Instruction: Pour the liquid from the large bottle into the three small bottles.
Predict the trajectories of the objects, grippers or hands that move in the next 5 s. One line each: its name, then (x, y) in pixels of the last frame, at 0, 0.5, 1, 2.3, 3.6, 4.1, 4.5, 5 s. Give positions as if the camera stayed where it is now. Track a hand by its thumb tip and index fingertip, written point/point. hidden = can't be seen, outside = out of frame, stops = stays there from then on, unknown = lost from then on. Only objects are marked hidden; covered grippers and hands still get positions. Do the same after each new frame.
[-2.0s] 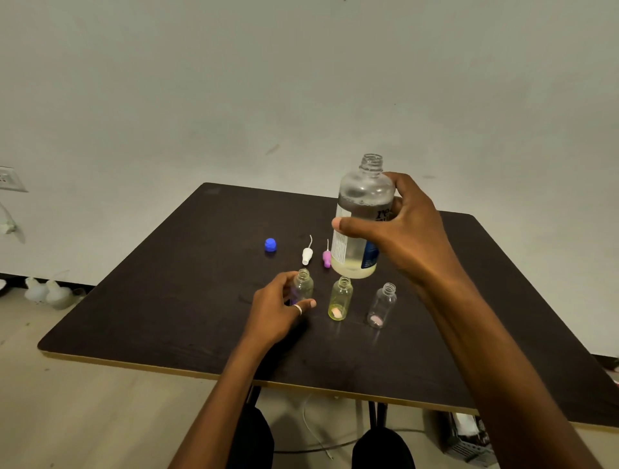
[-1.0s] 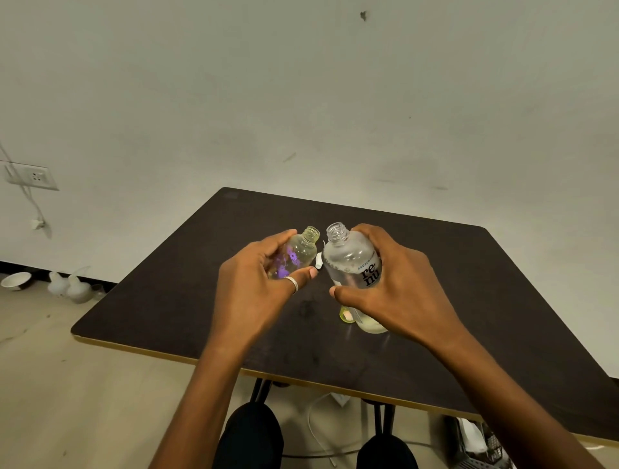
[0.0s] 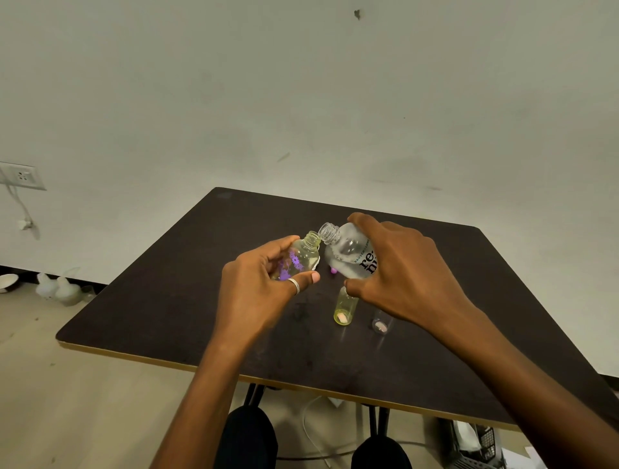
large clear renu bottle: (358, 255) (362, 248) (361, 246) (363, 243) stops
right hand: (346, 280)/(347, 218) (343, 267)/(347, 218) (353, 270)/(346, 217) (362, 266)/(348, 210) (364, 262)/(348, 207) (362, 261)/(346, 204) stops

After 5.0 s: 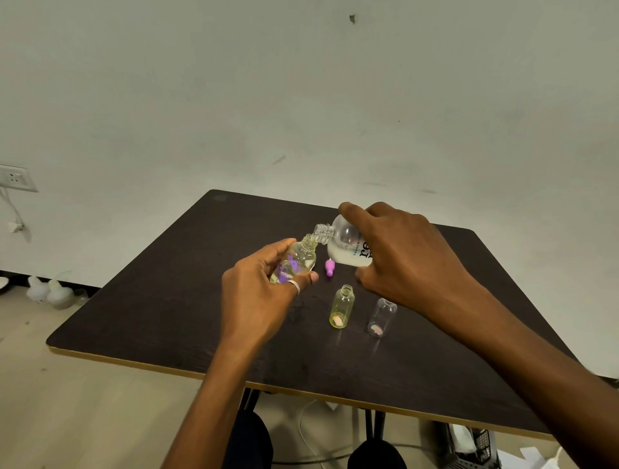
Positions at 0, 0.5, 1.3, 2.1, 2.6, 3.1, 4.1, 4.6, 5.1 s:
large clear renu bottle: (360, 243) (359, 242) (358, 241) (357, 242) (356, 241) (355, 240) (352, 242) (355, 253) (388, 263)
small bottle with purple print: (295, 260) (294, 260) (293, 259) (292, 260) (293, 261) (291, 259) (292, 258) (296, 256) (274, 284)
left hand: (314, 275)/(289, 237) (313, 273)/(288, 235) (312, 272)/(287, 236) (312, 273)/(289, 236) (311, 274)/(288, 236) (310, 271)/(287, 235) (312, 273)/(292, 237) (315, 270)/(298, 238) (290, 294)/(275, 270)
right hand: (356, 263)/(340, 206) (357, 262)/(339, 207) (354, 261)/(338, 207) (353, 261)/(336, 205) (352, 260)/(336, 206) (351, 260)/(334, 204) (351, 264)/(334, 207) (339, 274)/(342, 222) (363, 267)/(382, 226)

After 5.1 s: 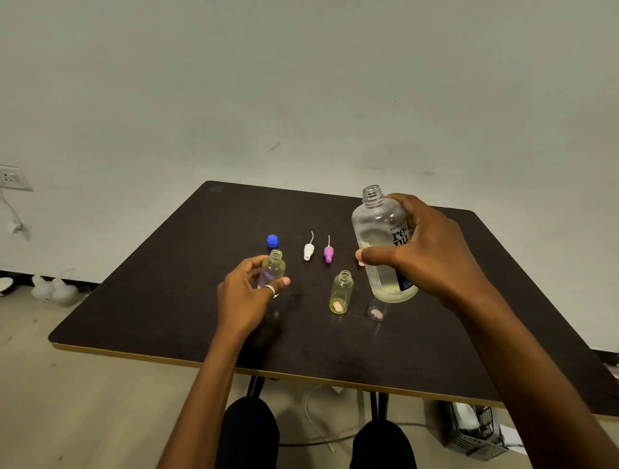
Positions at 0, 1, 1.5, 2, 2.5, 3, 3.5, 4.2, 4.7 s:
large clear renu bottle: (384, 246) (401, 245) (409, 254) (408, 263) (396, 249) (391, 241) (393, 235) (390, 230) (388, 228)
small bottle with purple print: (272, 272) (268, 284) (268, 284) (268, 284) hidden hidden hidden hidden hidden
small yellow-tinted bottle: (340, 292) (340, 292) (340, 292) (341, 283) (329, 244) (326, 244) (329, 242) (326, 244) (323, 244)
left hand: (288, 281)/(272, 258) (286, 298)/(245, 266) (356, 303)/(329, 267) (353, 297)/(338, 274) (342, 260)/(325, 224) (339, 261)/(319, 224) (342, 258)/(322, 221) (339, 258)/(316, 223) (337, 258)/(314, 224)
right hand: (358, 251)/(377, 208) (376, 249)/(397, 205) (383, 257)/(405, 214) (383, 265)/(406, 222) (378, 267)/(388, 213) (379, 261)/(381, 195) (388, 256)/(383, 193) (389, 248)/(375, 188) (389, 246)/(371, 190)

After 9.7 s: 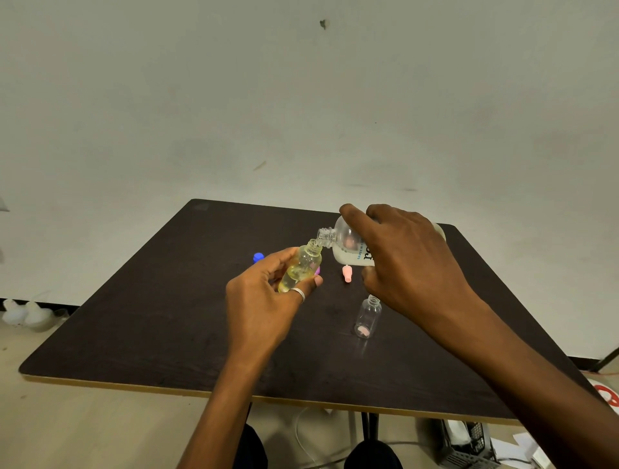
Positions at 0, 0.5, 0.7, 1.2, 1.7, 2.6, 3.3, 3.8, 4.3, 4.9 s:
large clear renu bottle: (365, 243) (365, 243) (365, 241) (364, 241) (364, 240) (363, 241) (364, 240) (363, 239) (361, 244) (399, 259)
small yellow-tinted bottle: (302, 266) (302, 266) (302, 266) (301, 265) (301, 265) (300, 265) (302, 266) (302, 265) (304, 264) (305, 292)
left hand: (322, 279)/(301, 244) (322, 282)/(303, 245) (321, 280)/(303, 245) (321, 279)/(301, 245) (320, 279)/(301, 245) (319, 278)/(300, 244) (320, 277)/(302, 246) (321, 276)/(301, 245) (322, 275)/(299, 244) (320, 300)/(301, 281)
right hand: (378, 262)/(349, 211) (376, 262)/(348, 210) (377, 261)/(348, 210) (377, 261)/(348, 210) (377, 260)/(349, 211) (372, 262)/(346, 211) (371, 262)/(345, 211) (369, 260)/(344, 208) (361, 263)/(344, 210) (372, 267)/(393, 218)

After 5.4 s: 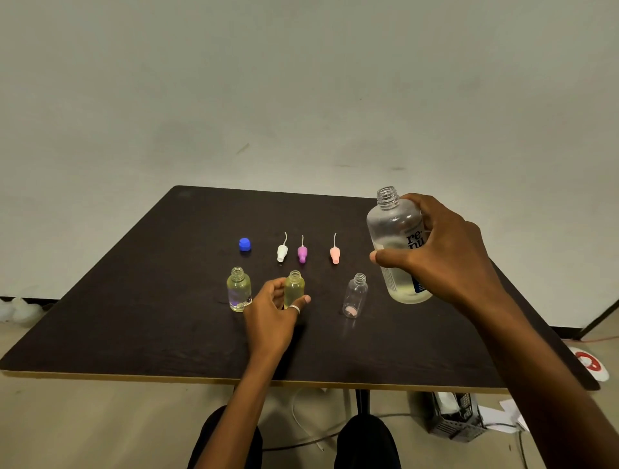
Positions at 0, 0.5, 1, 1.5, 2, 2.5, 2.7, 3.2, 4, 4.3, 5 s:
large clear renu bottle: (399, 247) (403, 251) (407, 258) (418, 270) (423, 270) (412, 252) (410, 249) (408, 246) stops
small clear bottle: (355, 296) (355, 296) (355, 296) (354, 293) (354, 271) (349, 260) stops
left hand: (309, 298)/(291, 281) (311, 302)/(287, 280) (343, 315)/(318, 286) (369, 305)/(345, 276) (370, 282)/(351, 253) (365, 275)/(349, 241) (366, 275)/(348, 240) (364, 273)/(346, 239) (362, 273)/(339, 240) stops
right hand: (373, 253)/(394, 204) (378, 257)/(397, 209) (382, 262)/(401, 215) (393, 275)/(414, 227) (399, 282)/(415, 228) (398, 275)/(403, 209) (399, 274)/(399, 209) (406, 271)/(395, 205) (413, 268)/(394, 206) stops

